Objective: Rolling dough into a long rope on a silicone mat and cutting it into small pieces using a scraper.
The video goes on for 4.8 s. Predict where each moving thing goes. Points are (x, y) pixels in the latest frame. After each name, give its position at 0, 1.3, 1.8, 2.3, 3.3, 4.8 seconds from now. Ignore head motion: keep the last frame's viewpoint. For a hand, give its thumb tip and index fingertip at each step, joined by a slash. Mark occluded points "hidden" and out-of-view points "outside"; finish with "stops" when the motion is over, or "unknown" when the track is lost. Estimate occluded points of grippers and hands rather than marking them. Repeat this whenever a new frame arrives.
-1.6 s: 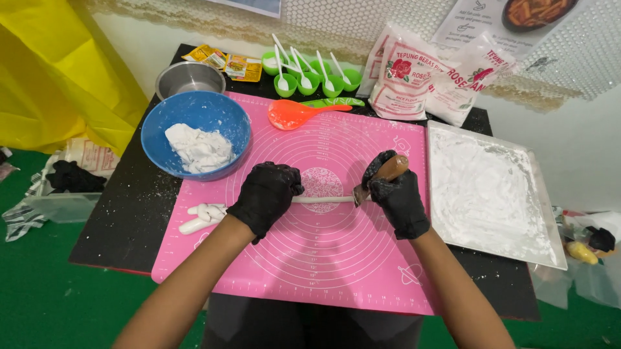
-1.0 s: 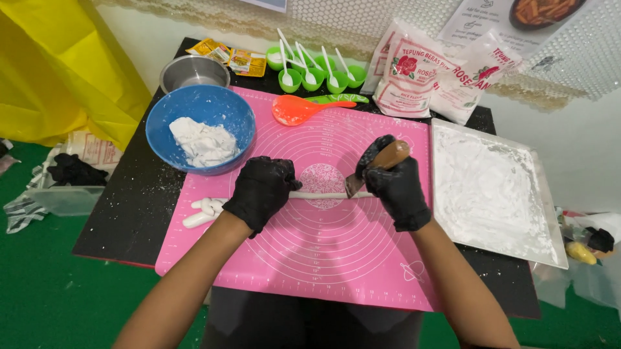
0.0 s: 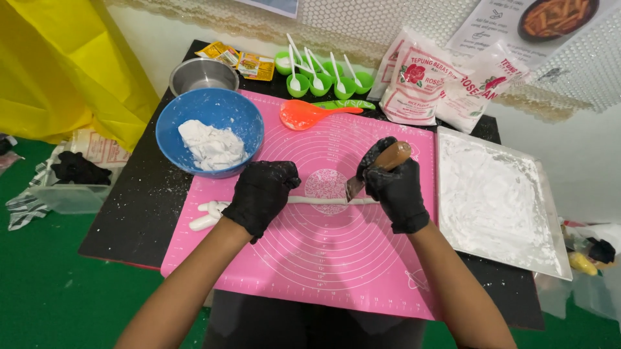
wooden-handled metal scraper: (376, 169) (346, 171) (327, 173) (344, 156) (349, 140) (349, 140)
left hand: (294, 173)/(294, 178) (281, 179)/(281, 180) (271, 175)/(270, 177) (267, 174)/(264, 177) (289, 198)/(279, 169) (291, 210)/(274, 175)
right hand: (365, 163)/(363, 157) (335, 168)/(332, 165) (322, 170)/(320, 171) (332, 148)/(332, 146) (351, 203)/(355, 172) (380, 293)/(389, 253)

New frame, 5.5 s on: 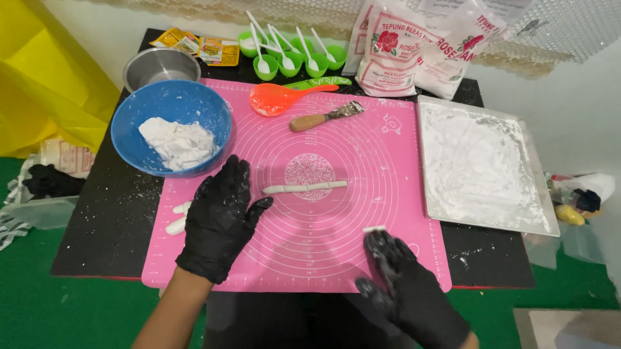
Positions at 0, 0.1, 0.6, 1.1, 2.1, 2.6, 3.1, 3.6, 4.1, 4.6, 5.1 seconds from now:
small white dough piece: (375, 229) (373, 233) (376, 239) (378, 244) (371, 230) (368, 230) (404, 191) hidden hidden hidden hidden
left hand: (267, 198)/(246, 166) (269, 199)/(246, 166) (267, 198)/(243, 166) (270, 201)/(245, 164) (266, 202)/(241, 169) (268, 204)/(243, 171) (268, 203)/(241, 167) (259, 203)/(232, 170) (265, 205)/(239, 172) (266, 207)/(243, 174) (267, 208)/(243, 175)
right hand: (359, 282)/(368, 234) (371, 294)/(378, 244) (333, 234)/(355, 185) (367, 301)/(371, 248) (384, 252)/(370, 230) (377, 232)/(374, 212) (408, 192)/(410, 191) (439, 104)/(443, 104) (440, 105)/(440, 101) (447, 107)/(450, 105) (459, 103)/(463, 99)

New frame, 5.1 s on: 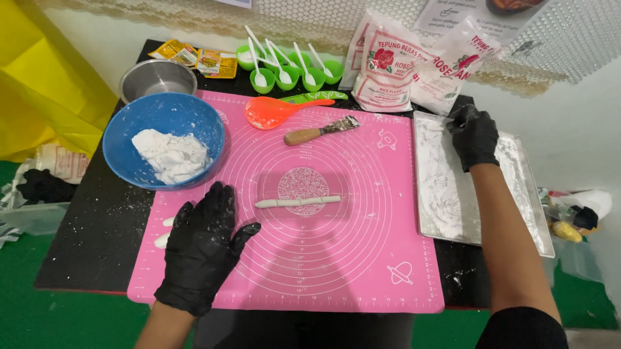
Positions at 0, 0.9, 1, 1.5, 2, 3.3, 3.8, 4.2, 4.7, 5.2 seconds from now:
small white dough piece: hidden hidden hidden hidden hidden hidden (347, 268) (336, 244) (334, 244) (423, 182)
left hand: (254, 225)/(230, 191) (266, 228)/(241, 192) (264, 229)/(239, 193) (263, 231)/(236, 195) (258, 230)/(232, 196) (262, 234)/(237, 200) (260, 231)/(236, 197) (260, 232)/(235, 198) (259, 231)/(234, 196) (259, 226)/(236, 194)
right hand: (453, 120)/(457, 116) (310, 223)/(317, 183) (313, 239)/(320, 198) (319, 288)/(332, 239) (313, 301)/(332, 244) (305, 262)/(325, 211) (369, 317)/(361, 278) (332, 268)/(341, 223) (334, 240)/(340, 230) (429, 179)/(423, 176)

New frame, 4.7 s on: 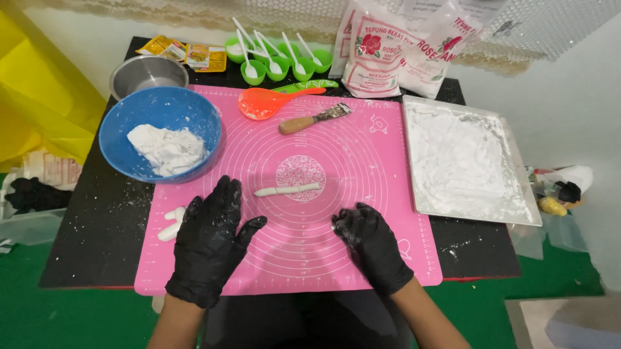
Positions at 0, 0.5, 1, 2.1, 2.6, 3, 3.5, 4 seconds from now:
small white dough piece: (336, 228) (417, 163) (426, 120) hidden hidden hidden hidden hidden
small white dough piece: hidden hidden hidden hidden hidden hidden (312, 227) (329, 219)
left hand: (263, 219)/(237, 185) (262, 214)/(238, 183) (262, 214)/(237, 182) (263, 215)/(238, 183) (267, 216)/(240, 184) (275, 219)/(248, 183) (268, 232)/(243, 193) (276, 237)/(256, 198)
right hand: (335, 224)/(341, 214) (422, 160)/(416, 157) (426, 115)/(427, 115) (446, 117)/(432, 113) (405, 130)/(399, 120) (291, 211)/(295, 168) (327, 266)/(316, 234) (341, 220)/(329, 216)

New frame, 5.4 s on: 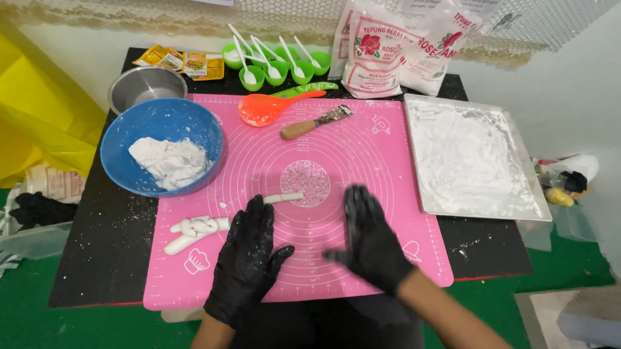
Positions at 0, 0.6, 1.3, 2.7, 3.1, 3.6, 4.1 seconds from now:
small white dough piece: hidden hidden (359, 232) (362, 221) (356, 222) (368, 218) (443, 114)
right hand: (322, 255)/(348, 192) (328, 168)/(354, 127) (361, 299)/(371, 235) (400, 238)/(393, 221) (363, 225)/(359, 202) (368, 220)/(370, 212) (444, 117)/(449, 116)

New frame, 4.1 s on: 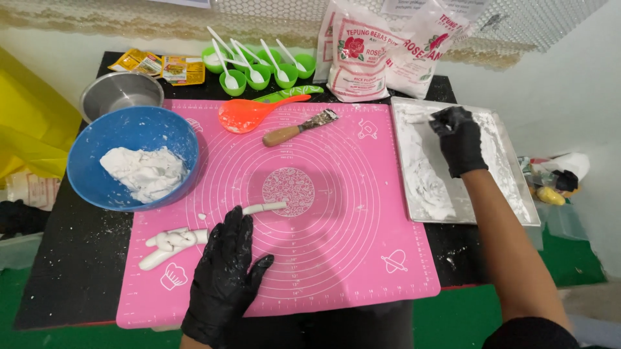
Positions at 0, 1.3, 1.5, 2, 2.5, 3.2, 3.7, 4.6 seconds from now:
small white dough piece: (431, 118) hidden hidden hidden hidden hidden hidden (416, 118)
right hand: (432, 121)/(436, 121) (421, 119)/(421, 114) (422, 117)/(432, 114) (416, 113)/(434, 110) (416, 114)/(436, 109) (422, 118)/(441, 111) (412, 132)/(417, 126) (424, 120)/(422, 116)

